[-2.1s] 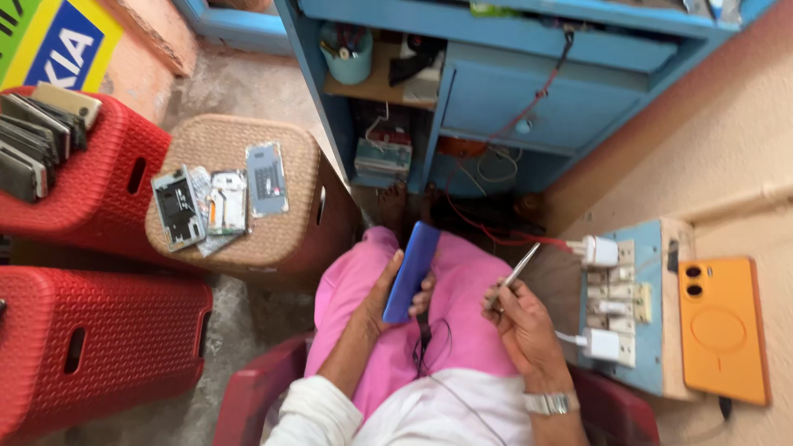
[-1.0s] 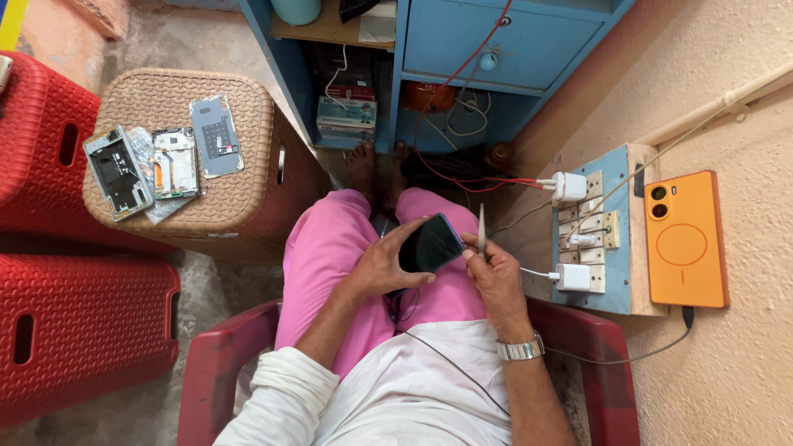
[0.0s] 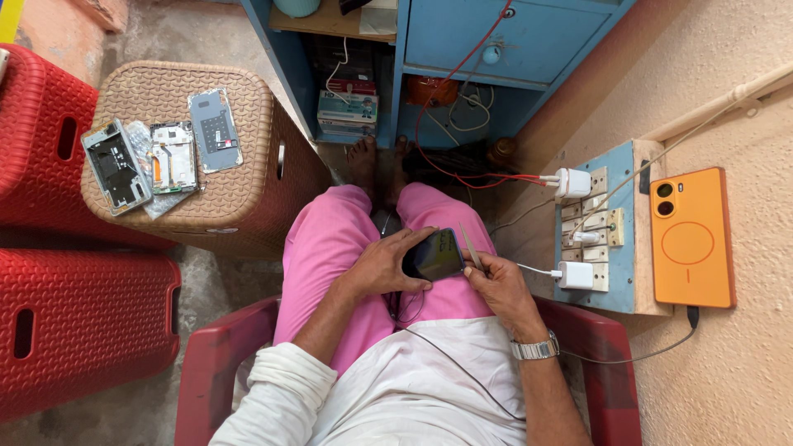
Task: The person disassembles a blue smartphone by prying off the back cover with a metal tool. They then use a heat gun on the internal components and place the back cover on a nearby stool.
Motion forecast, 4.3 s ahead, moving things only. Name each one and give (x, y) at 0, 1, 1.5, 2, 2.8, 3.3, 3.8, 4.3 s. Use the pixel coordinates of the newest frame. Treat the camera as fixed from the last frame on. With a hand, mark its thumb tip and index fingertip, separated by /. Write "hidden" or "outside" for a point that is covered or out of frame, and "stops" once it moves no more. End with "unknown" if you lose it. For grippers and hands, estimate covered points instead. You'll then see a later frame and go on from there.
blue smartphone: (430, 258) (432, 251) (433, 253) (433, 252) (432, 252) (412, 258) (360, 220) (371, 230)
metal tweezers: (473, 254) (493, 250) (493, 251) (493, 250) (493, 250) (475, 234) (488, 58) outside
left hand: (426, 290)/(433, 224) (400, 252)/(398, 239) (397, 255)/(399, 239) (397, 257)/(398, 240) (396, 259)/(397, 241) (393, 262)/(396, 253) (354, 241)/(365, 209) (359, 254)/(378, 220)
right hand: (465, 272)/(458, 254) (480, 266)/(477, 262) (480, 269)/(478, 268) (480, 270)/(478, 270) (479, 270)/(475, 264) (465, 249)/(457, 248) (485, 93)/(477, 85) outside

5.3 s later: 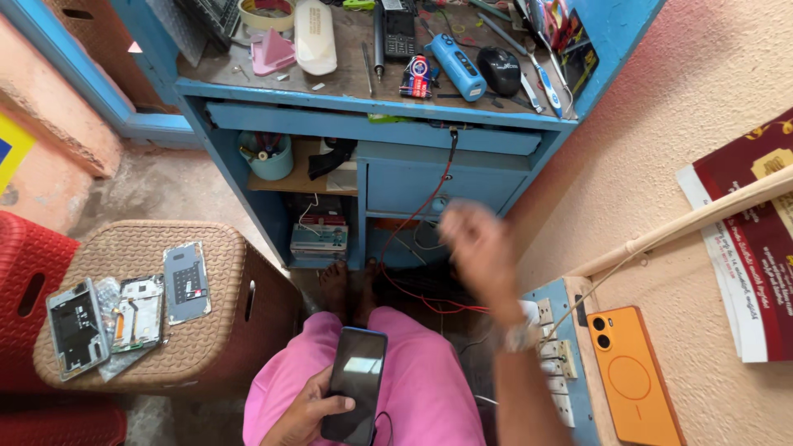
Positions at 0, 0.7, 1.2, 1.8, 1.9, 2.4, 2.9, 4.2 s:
blue handheld electric tool: (456, 66) (456, 66) (440, 59) (446, 42) (444, 45) (431, 54) (424, 51) (476, 41)
black computer mouse: (498, 71) (485, 61) (475, 57) stops
right hand: (450, 223)/(450, 218) (492, 79)/(489, 65) (462, 59)/(459, 64) (460, 42)/(461, 58) (450, 42)/(459, 49) (445, 56)/(448, 52) (441, 50)/(446, 44) (504, 38)/(483, 46)

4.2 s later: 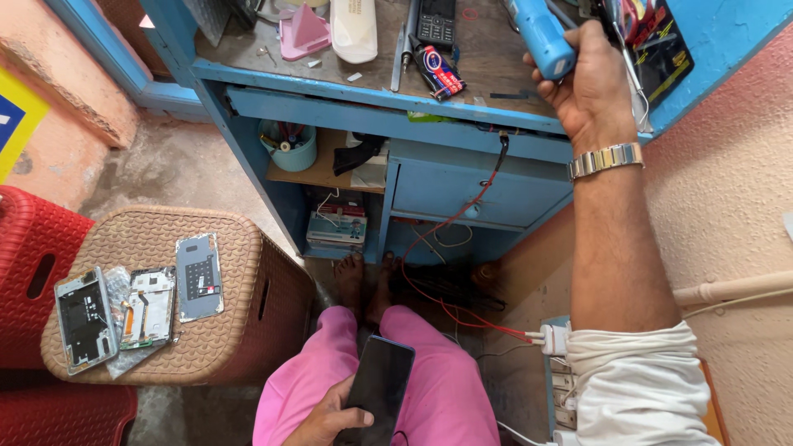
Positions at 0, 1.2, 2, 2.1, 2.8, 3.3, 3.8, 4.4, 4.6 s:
blue smartphone: (377, 394) (376, 392) (376, 392) (377, 393) (377, 399) (384, 403) (400, 441) (396, 434) (396, 433)
double-ended metal pry tool: hidden hidden hidden (500, 31) (519, 64) (573, 190) (519, 398) (508, 425) (507, 423)
blue handheld electric tool: (540, 32) (487, 22) (470, 20) (482, 41) (482, 41) hidden hidden hidden hidden
left hand: (366, 421)/(383, 374) (365, 420)/(381, 374) (366, 419)/(383, 374) (366, 419)/(383, 375) (369, 418)/(386, 376) (372, 426)/(391, 385) outside/(411, 424) outside/(402, 395) outside/(400, 394)
right hand: (575, 31)/(547, 38) (477, 47)/(508, 15) (485, 53)/(462, 45) (533, 35)/(519, 24) (529, 78)/(534, 73) (570, 242)/(556, 226) (466, 397)/(461, 390) (466, 414)/(455, 404) (464, 418)/(460, 408)

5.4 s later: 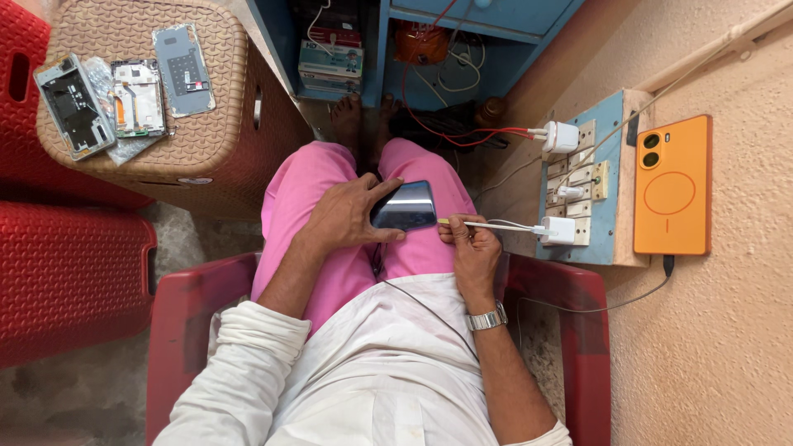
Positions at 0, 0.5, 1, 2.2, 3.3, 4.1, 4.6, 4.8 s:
right hand: (453, 219)/(449, 219) (448, 217)/(445, 220) (458, 214)/(452, 213) (497, 215)/(487, 215) (455, 224)/(451, 223) (453, 227)/(449, 227) (447, 225)/(444, 228) (461, 218)/(455, 217)

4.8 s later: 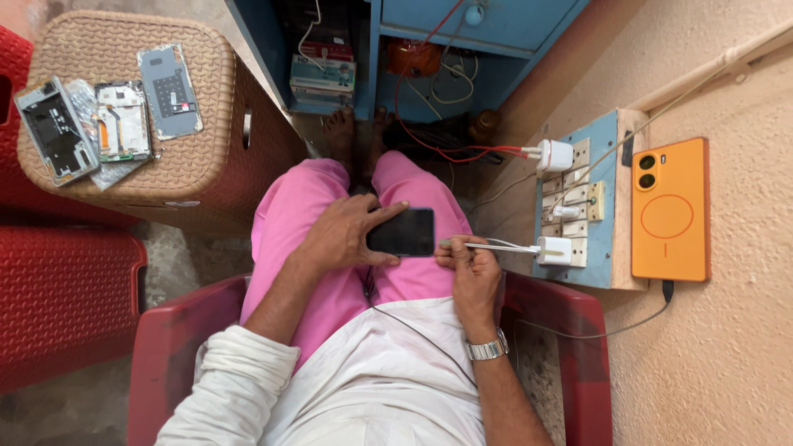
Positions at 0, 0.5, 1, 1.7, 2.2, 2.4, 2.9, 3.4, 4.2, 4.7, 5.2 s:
blue smartphone: (392, 232) (419, 229) (398, 206) (396, 212) (396, 215) (397, 215) (399, 217) (399, 218) (407, 228) stops
double-ended metal pry tool: (493, 248) (446, 247) (443, 287) (474, 304) (471, 306) (469, 307) (481, 288) (481, 286) (489, 221) stops
left hand: (394, 264)/(405, 200) (398, 253)/(428, 193) (390, 187)/(387, 176) (408, 191)/(385, 177) (420, 199)/(381, 176) (420, 200)/(383, 177) (410, 196)/(387, 180) (409, 195)/(390, 179) (424, 211)/(399, 182) stops
right hand: (456, 239)/(450, 237) (446, 230)/(450, 221) (426, 254)/(433, 238) (437, 267)/(439, 255) (432, 274)/(434, 264) (432, 276)/(434, 265) (438, 270)/(435, 261) (438, 269)/(436, 263) (453, 206)/(448, 204) (445, 204)/(441, 204) (446, 205)/(443, 204)

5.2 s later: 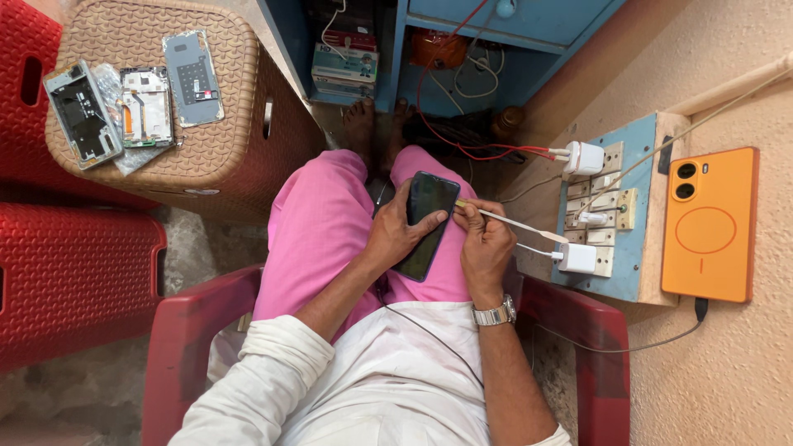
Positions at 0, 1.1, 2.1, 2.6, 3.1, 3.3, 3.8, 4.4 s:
left hand: (445, 215)/(419, 178) (433, 215)/(428, 195) (427, 205)/(417, 175) (443, 230)/(407, 172) stops
right hand: (467, 205)/(464, 204) (483, 212)/(478, 209) (481, 208)/(474, 203) (472, 204)/(465, 202) (466, 204)/(460, 204) (465, 200)/(459, 203) (462, 200)/(458, 204) (460, 210)/(456, 211)

